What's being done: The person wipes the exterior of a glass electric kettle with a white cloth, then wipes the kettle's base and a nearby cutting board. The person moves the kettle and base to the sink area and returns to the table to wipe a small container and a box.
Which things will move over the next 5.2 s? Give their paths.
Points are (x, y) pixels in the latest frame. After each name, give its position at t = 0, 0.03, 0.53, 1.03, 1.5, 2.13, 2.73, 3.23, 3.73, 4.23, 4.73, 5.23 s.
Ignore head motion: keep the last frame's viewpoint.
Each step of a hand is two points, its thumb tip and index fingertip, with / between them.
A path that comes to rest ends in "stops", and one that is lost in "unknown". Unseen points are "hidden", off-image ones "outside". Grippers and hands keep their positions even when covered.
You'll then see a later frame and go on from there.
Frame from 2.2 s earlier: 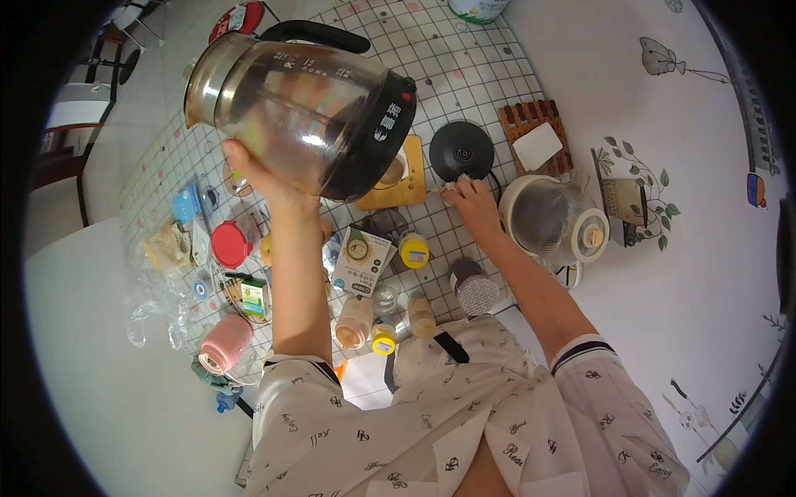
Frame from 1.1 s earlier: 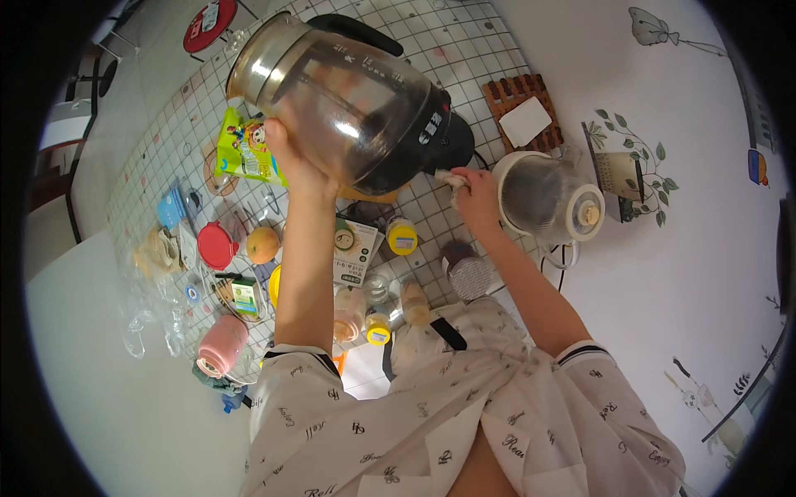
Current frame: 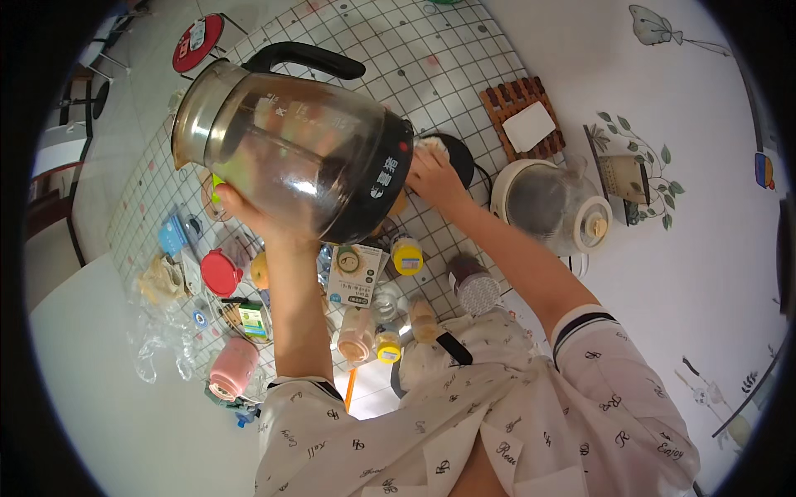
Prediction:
glass kettle with black handle and steel lid: (296, 152) (295, 152) (359, 93) (413, 70) (405, 73) stops
white wiping cloth: (430, 148) (429, 156) (436, 144) (444, 110) (475, 129) (426, 189) (450, 136) (417, 150) (445, 174) (409, 129) (447, 156) (399, 131)
round black kettle base: (448, 163) (448, 163) (448, 163) (448, 163) (448, 163) (438, 161) (432, 162) (435, 164) (435, 160) (426, 167) (434, 164) (445, 159)
left hand: (210, 192)/(252, 114) (209, 191)/(251, 114) (322, 99)/(312, 78) (423, 94)/(379, 44) (419, 167)/(392, 124) (417, 190)/(414, 142) (433, 218)/(428, 190) (453, 230)/(456, 196) (457, 235)/(457, 198) (411, 200)/(389, 180) (421, 182)/(400, 151) (388, 138)/(385, 121)
right hand: (412, 177)/(399, 166) (413, 184)/(400, 175) (438, 118)/(425, 106) (443, 89)/(435, 78) (480, 133)/(482, 118) (438, 205)/(430, 188) (459, 146)/(451, 131) (436, 143)/(423, 143) (457, 186)/(452, 176) (428, 141)/(421, 129) (462, 180)/(457, 167) (413, 157)/(411, 133)

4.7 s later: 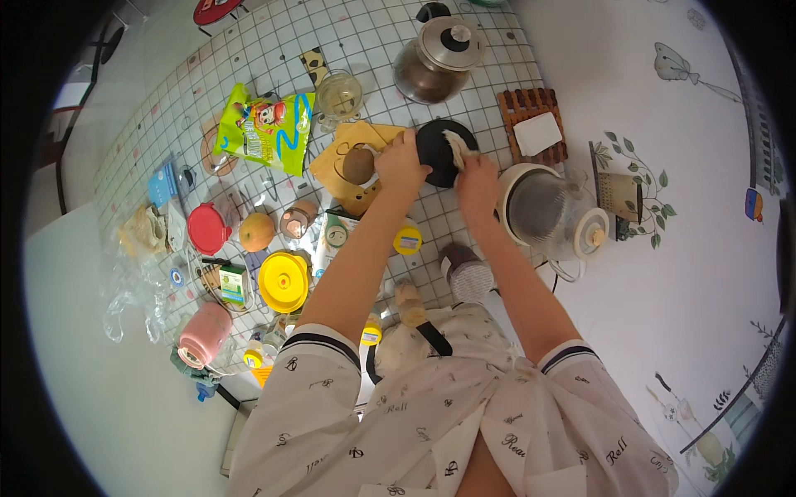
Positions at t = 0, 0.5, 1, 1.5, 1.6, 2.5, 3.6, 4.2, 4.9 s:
white wiping cloth: (456, 148) (417, 114) (395, 127) (444, 166) (467, 141) (463, 155) (454, 169) (391, 128) (451, 180)
left hand: (427, 168)/(412, 135) (407, 118)/(407, 102) (445, 155)/(453, 129) (446, 153)/(455, 127) (443, 140)/(450, 120) (429, 199)/(433, 174) (412, 174)/(410, 172) (456, 141)/(457, 123) (441, 160)/(454, 121)
right hand: (468, 174)/(465, 160) (427, 141)/(429, 118) (396, 160)/(407, 134) (467, 179)/(464, 168) (484, 154)/(483, 143) (476, 173)/(468, 162) (462, 185)/(465, 169) (395, 155)/(404, 134) (470, 185)/(464, 174)

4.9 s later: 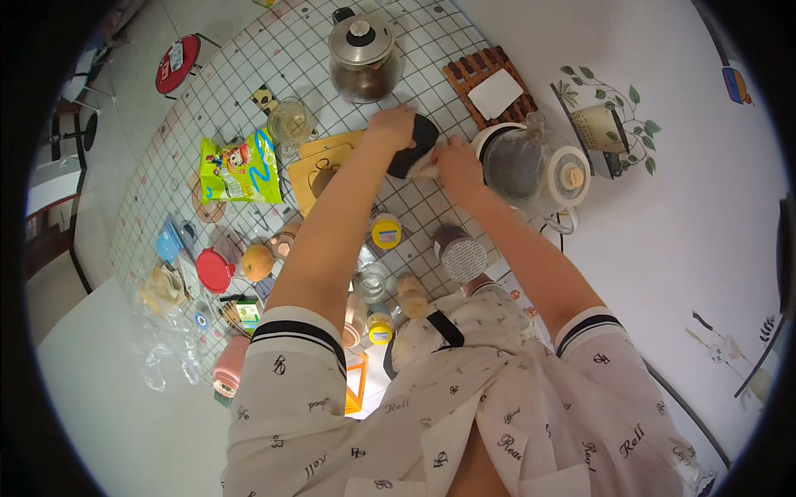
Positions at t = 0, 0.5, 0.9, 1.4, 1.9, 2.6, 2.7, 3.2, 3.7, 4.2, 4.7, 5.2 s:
glass kettle with black handle and steel lid: (364, 58) (364, 58) (364, 58) (365, 46) (399, 133) (411, 142) stops
white wiping cloth: (427, 166) (423, 178) (417, 218) (431, 210) stops
cream and glass kettle with base: (531, 168) (531, 168) (531, 168) (531, 168) (531, 168) (531, 168) (531, 168) (536, 173) (536, 183) (559, 190) stops
brown slatted wooden trivet: (490, 88) (490, 88) (490, 88) (490, 88) (490, 88) (490, 88) (490, 88) (490, 88) (490, 88) (484, 90) (452, 71) (419, 53)
flat white rectangular pad: (495, 93) (495, 93) (495, 93) (495, 93) (495, 93) (495, 93) (495, 93) (495, 93) (495, 93) (487, 93) (458, 69) (418, 46)
left hand: (409, 150)/(411, 109) (389, 148)/(404, 107) (352, 119)/(341, 103) (394, 57)/(334, 28) (405, 161)/(370, 91) (403, 169)/(409, 101) (405, 169)/(411, 99) (479, 207)/(468, 170) (493, 191)/(472, 171) (472, 115)/(441, 110) (462, 72)/(427, 73) (482, 79)/(458, 66)
right hand: (444, 165)/(435, 156) (436, 189)/(425, 182) (427, 215)/(411, 202) (438, 205)/(422, 194) (511, 243)/(500, 231) (549, 256)/(554, 241) (557, 245)/(570, 232) (547, 219)/(550, 215) (563, 230)/(565, 225) (570, 231)/(570, 225) (565, 236)/(568, 228) (568, 236)/(577, 215)

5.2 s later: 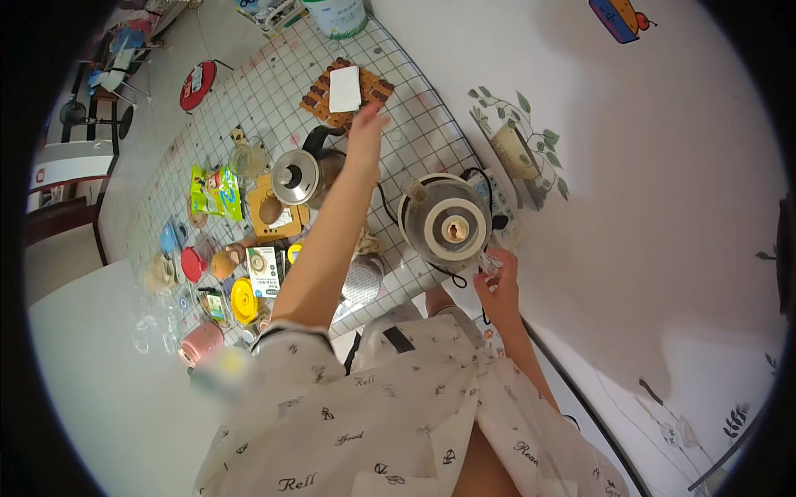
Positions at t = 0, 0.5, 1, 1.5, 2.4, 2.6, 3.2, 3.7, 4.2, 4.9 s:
cream and glass kettle with base: (444, 221) (437, 210) (425, 164) (417, 135) (409, 132) stops
black power cord with plug: (485, 236) (485, 236) (485, 236) (485, 236) (485, 236) (481, 244) (488, 260) (501, 271) (530, 264) (507, 284)
white power strip: (498, 211) (498, 211) (498, 211) (498, 211) (498, 211) (498, 211) (498, 211) (498, 211) (489, 195) (491, 203)
left hand: (385, 116)/(374, 105) (395, 202)/(404, 202) (382, 148)/(391, 156) (368, 118)/(378, 120) (423, 181)/(397, 162) (430, 198)/(418, 184) (494, 233)/(501, 227) (503, 223)/(502, 217) (530, 230)/(521, 222) (475, 179)/(458, 172)
right hand: (483, 273)/(493, 250) (463, 265)/(474, 227) (443, 211)/(464, 185) (431, 200)/(443, 171) (481, 169)/(486, 145) (497, 224)/(506, 215) (492, 265)/(481, 264) (502, 261)/(495, 265) (540, 271)/(527, 267) (528, 256)/(518, 263)

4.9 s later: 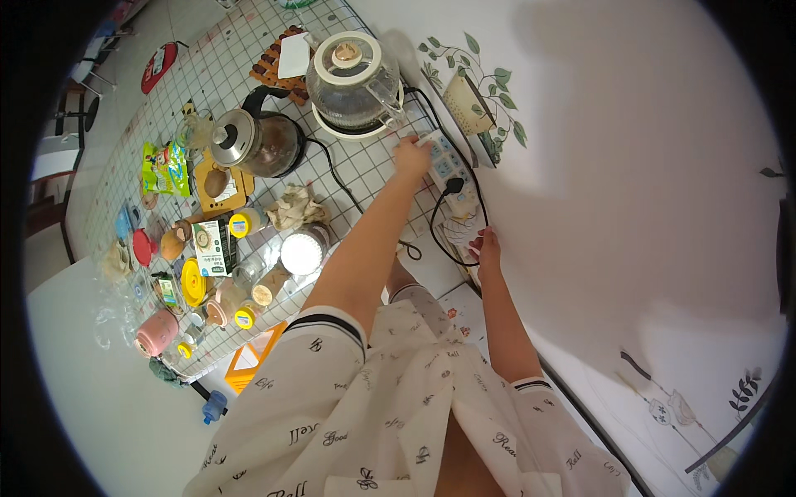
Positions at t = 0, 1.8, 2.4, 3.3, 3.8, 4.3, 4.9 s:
glass kettle with black handle and steel lid: (256, 142) (274, 162) (380, 183) (322, 182) stops
round black kettle base: (289, 158) (297, 184) (368, 196) (378, 179) stops
cream and glass kettle with base: (353, 84) (353, 84) (353, 84) (353, 84) (353, 84) (352, 89) (338, 92)
left hand: (430, 144)/(412, 138) (255, 149)/(268, 148) (371, 138)/(376, 155) (237, 249)/(244, 240) (269, 201)/(278, 183) (357, 136)/(340, 115) (175, 179)/(174, 168)
right hand: (489, 226)/(478, 233) (346, 199)/(348, 192) (391, 239)/(394, 236) (411, 222)/(434, 205) (400, 204)/(440, 187) (408, 214)/(436, 203) (347, 213)/(346, 195)

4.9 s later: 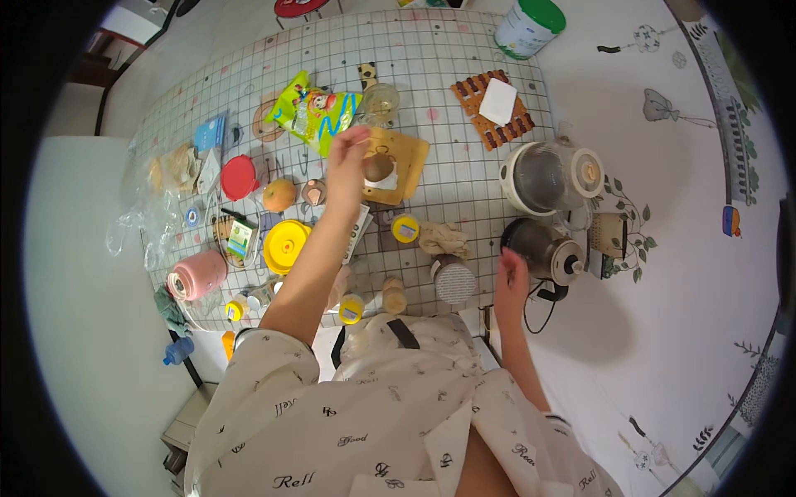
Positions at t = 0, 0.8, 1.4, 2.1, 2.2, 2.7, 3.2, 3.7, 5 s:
flat white rectangular pad: (498, 102) (494, 98) (440, 219) stops
brown kiwi: (378, 166) (378, 166) (378, 166) (377, 175) (387, 170) (360, 166) (334, 163) (334, 163) hidden
small white folded tissue: (386, 181) (386, 181) (386, 181) (386, 181) (386, 181) (387, 181) (437, 172) (444, 183) (444, 183)
stack of square bamboo boards: (391, 166) (391, 166) (391, 166) (384, 167) (384, 168) (385, 173) (394, 170) (398, 174) (356, 217)
left hand: (365, 145)/(365, 132) (265, 308)/(260, 297) (280, 328)/(272, 316) (381, 203)/(372, 181) (387, 184)/(382, 158) (341, 164)/(336, 152) (372, 178)/(361, 164) (375, 168)/(360, 166) (336, 258)/(338, 219)
right hand: (501, 266)/(506, 252) (499, 110)/(523, 104) (420, 171)/(426, 140) (406, 179)/(417, 143) (406, 179)/(417, 144) (405, 178)/(407, 153) (440, 172)/(453, 160) (438, 161)/(436, 162) (475, 215)/(470, 207)

